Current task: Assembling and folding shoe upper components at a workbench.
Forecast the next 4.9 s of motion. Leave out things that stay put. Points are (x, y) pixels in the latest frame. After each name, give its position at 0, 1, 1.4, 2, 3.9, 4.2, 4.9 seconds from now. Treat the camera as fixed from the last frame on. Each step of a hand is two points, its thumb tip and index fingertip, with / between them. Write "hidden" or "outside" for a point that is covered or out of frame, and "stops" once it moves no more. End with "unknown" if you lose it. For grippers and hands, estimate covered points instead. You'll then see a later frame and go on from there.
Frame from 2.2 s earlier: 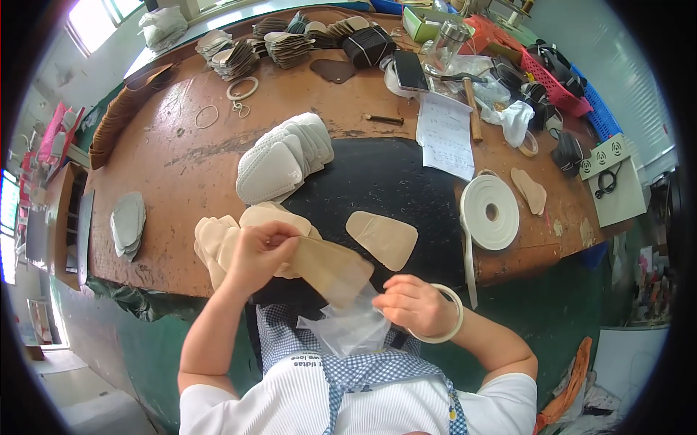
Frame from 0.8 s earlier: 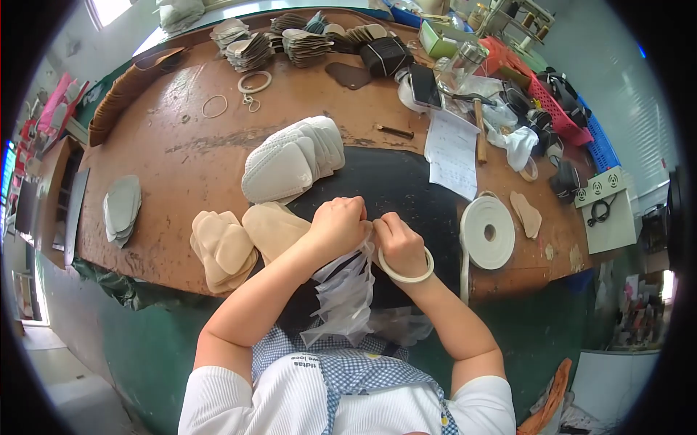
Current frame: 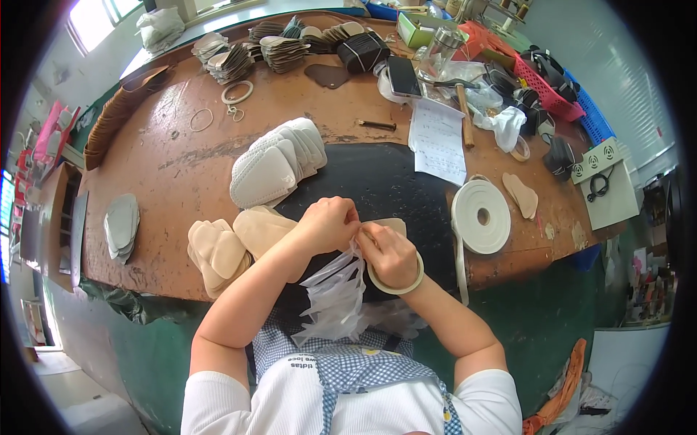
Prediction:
bunch of translucent backing film: (333, 296) (310, 304) (301, 332) (115, 310) hidden hidden hidden
thin cream tape roll: (396, 274) (406, 286) (416, 233) (459, 212) (534, 176) (519, 169) (524, 173)
left hand: (355, 223)/(349, 220) (321, 248)/(316, 195) (292, 350)/(287, 322) (114, 318)/(117, 315) (123, 346)/(113, 344) (130, 327)/(122, 323) (141, 312)/(137, 305)
right hand: (364, 243)/(363, 231) (358, 261)/(358, 257) (393, 183)/(384, 185) (438, 170)/(428, 174) (521, 189)/(519, 187) (520, 168)/(526, 171) (499, 160)/(507, 164)

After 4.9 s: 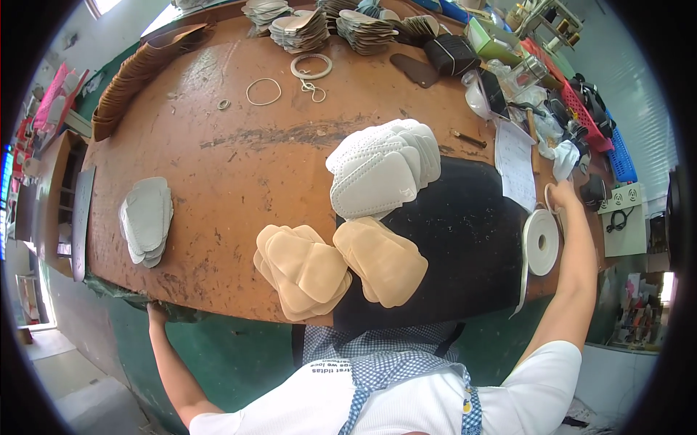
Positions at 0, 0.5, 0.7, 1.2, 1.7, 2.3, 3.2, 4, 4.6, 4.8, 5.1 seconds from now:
stack of beige padded pieces: (302, 270) (302, 270) (298, 265) (265, 226) (249, 168) stops
stack of tan lining pieces: (380, 261) (380, 261) (368, 254) (381, 266) (469, 228) (471, 225) (477, 232) stops
white perforated shoe tongue piece: hidden hidden hidden hidden hidden (367, 253) (379, 281) (379, 281) (389, 304) stops
tan lining piece: hidden hidden hidden hidden hidden hidden (470, 226) (464, 259) (404, 277) (409, 277) (423, 286)
left hand: (152, 312)/(145, 303) (261, 303)/(257, 291) (329, 298)/(321, 263) (285, 260)/(283, 226) (339, 192)/(325, 165) (341, 250)/(341, 242) (342, 283)/(343, 269) (349, 290)/(348, 275) (380, 291)/(375, 275) (392, 281)/(388, 279) (417, 294)/(413, 288)
right hand: (533, 181)/(538, 185) (388, 300)/(390, 257) (371, 299)/(371, 254) (392, 299)/(387, 261) (475, 231)/(480, 200) (476, 224)/(489, 210) (472, 228)/(481, 221) (476, 251)/(472, 241) (416, 265)/(413, 256) (412, 273)/(412, 255) (428, 317)/(425, 277)

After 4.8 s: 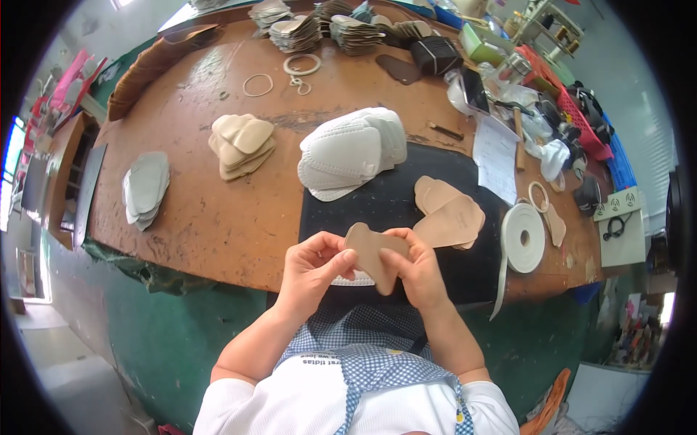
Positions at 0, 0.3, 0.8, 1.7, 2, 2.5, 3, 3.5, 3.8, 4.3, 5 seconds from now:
white perforated shoe tongue piece: (354, 279) (354, 279) (354, 279) (347, 267) (342, 261) (346, 253) (349, 254) (364, 253) (352, 255) (246, 234) (240, 235)
tan lining piece: (375, 253) (390, 256) (248, 233) (372, 240) (357, 256) (357, 258) (358, 255) (372, 253) (363, 254) (253, 227) (245, 231)
tan lining piece: hidden hidden (548, 192) (458, 203) (458, 203) (458, 203) (458, 203) (458, 203) (455, 201) (470, 208) (429, 234)
left hand: (351, 251)/(349, 251) (372, 265)/(371, 260) (227, 233)/(221, 239) (323, 283)/(321, 274) (316, 275)/(312, 259) (317, 289)/(322, 276) (321, 282)/(325, 272) (356, 286)/(359, 232) (333, 257)/(321, 239) (273, 234)/(248, 192) (307, 178)/(297, 169)
right hand: (380, 253)/(383, 235) (380, 289)/(383, 249) (549, 200)/(550, 195) (388, 240)/(394, 229) (375, 246)/(379, 237) (365, 249)/(371, 244) (383, 247)/(391, 234) (459, 198)/(478, 186) (464, 197)/(477, 191) (486, 210)/(496, 211) (444, 230)/(446, 226)

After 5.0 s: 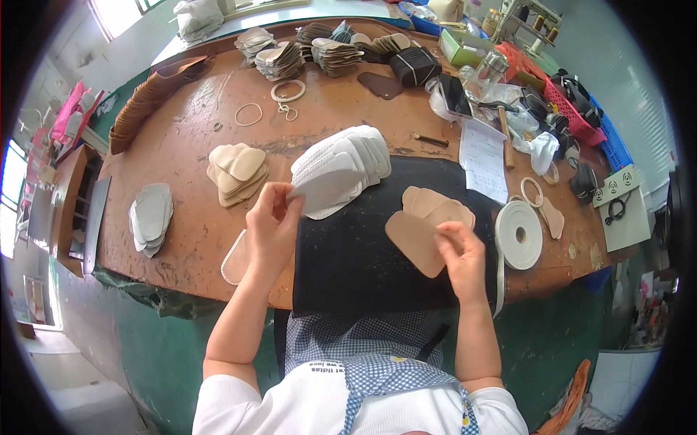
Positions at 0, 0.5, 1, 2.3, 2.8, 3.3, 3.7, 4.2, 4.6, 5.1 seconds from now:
tan lining piece: (417, 241) (347, 273) (345, 276) (246, 255) (237, 259) stops
white perforated shoe tongue piece: (327, 185) (331, 277) (331, 275) (237, 260) (232, 264) (232, 264) (232, 264) (232, 264) (232, 264) hidden
white perforated shoe tongue piece: hidden hidden hidden hidden (329, 187) (338, 261) (334, 258) (339, 259) (335, 257) (250, 261)
tan lining piece: hidden hidden hidden hidden (439, 228) (391, 251) (349, 263) (350, 260) (352, 257) (255, 255)
left hand: (296, 200)/(286, 193) (306, 298)/(301, 283) (310, 313)/(314, 297) (232, 256)/(224, 239) (312, 211)/(305, 180) (327, 281)/(320, 248) (315, 303)/(319, 286) (318, 301)/(321, 284) (385, 316)/(363, 246) (239, 248)/(235, 233)
right hand: (434, 236)/(435, 232) (359, 264)/(362, 249) (348, 269)/(352, 255) (432, 232)/(434, 205) (436, 236)/(442, 224) (401, 244)/(407, 234) (352, 255)/(358, 247) (369, 247)/(377, 238) (374, 244)/(381, 238) (429, 222)/(437, 207)

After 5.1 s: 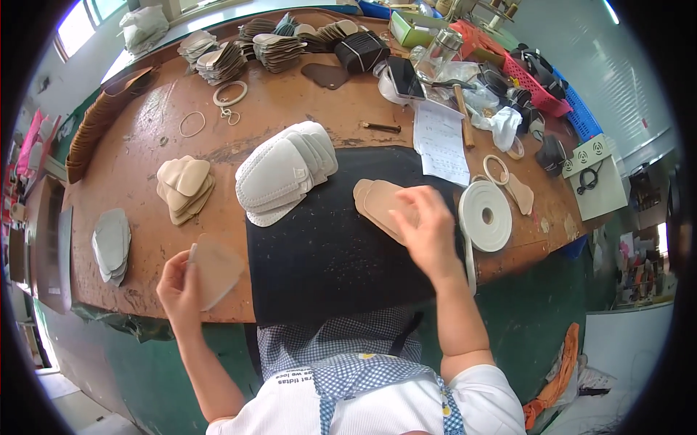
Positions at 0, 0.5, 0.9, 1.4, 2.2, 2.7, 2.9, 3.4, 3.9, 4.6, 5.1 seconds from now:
white perforated shoe tongue piece: (212, 276) (194, 278) (194, 278) (194, 278) (194, 278) (194, 278) hidden hidden hidden hidden hidden
tan lining piece: (217, 270) (199, 271) (199, 271) (199, 271) (199, 271) (199, 271) hidden hidden hidden hidden hidden
white perforated shoe tongue piece: hidden (274, 173) (292, 213) (304, 278) (311, 273) (281, 278) (203, 274) stops
tan lining piece: hidden (400, 210) (408, 270) (320, 279) (326, 275) (287, 276) (208, 269) stops
white perforated shoe tongue piece: hidden hidden hidden hidden hidden hidden hidden (281, 178) (281, 199) (303, 275) (306, 277)
tan lining piece: hidden hidden hidden hidden hidden hidden hidden hidden (406, 216) (321, 276) (322, 275)
left hand: (201, 264)/(195, 249) (276, 200)/(269, 176) (274, 239)/(274, 221) (293, 316)/(292, 296) (322, 308)/(309, 271) (258, 275)/(256, 258) (188, 266)/(171, 244) (272, 208)/(274, 185) (271, 229)/(272, 224) (297, 312)/(297, 294) (293, 313)/(297, 293)
right hand: (390, 216)/(397, 200) (408, 219)/(415, 214) (406, 266)/(396, 258) (324, 266)/(328, 256) (342, 259)/(348, 250) (340, 254)/(346, 247) (404, 213)/(410, 198) (407, 214)/(414, 203) (407, 218)/(410, 215) (330, 266)/(340, 257) (338, 268)/(348, 251)

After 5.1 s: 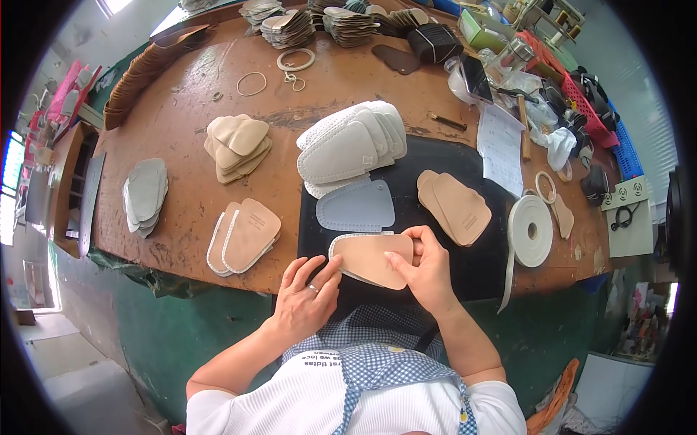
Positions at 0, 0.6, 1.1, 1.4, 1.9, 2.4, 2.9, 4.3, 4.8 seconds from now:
white perforated shoe tongue piece: (359, 258) (362, 255) (363, 268) (350, 261) (244, 237) (244, 237) (244, 237) hidden hidden
tan lining piece: (372, 259) (377, 259) (370, 265) (361, 267) (251, 231) (251, 231) (251, 231) hidden hidden
white perforated shoe tongue piece: (355, 207) (355, 207) (355, 207) (355, 207) (355, 207) (364, 264) (341, 257) (226, 237) (234, 239)
tan lining piece: hidden hidden hidden hidden (403, 237) (457, 214) (357, 263) (232, 231) (238, 231)
left hand: (329, 292)/(339, 272) (385, 312)/(385, 248) (353, 255)/(338, 234) (345, 261)/(344, 254) (309, 235)/(306, 201) (341, 242)/(345, 231) (311, 296)/(317, 281) (216, 228)/(208, 212) (364, 167)/(343, 121)
right hand: (385, 254)/(398, 239) (400, 249)/(411, 230) (378, 264)/(383, 251) (363, 286)/(361, 279) (422, 241)/(428, 235) (471, 217)/(479, 203) (358, 252)/(364, 245) (454, 204)/(462, 193) (462, 200)/(471, 189)

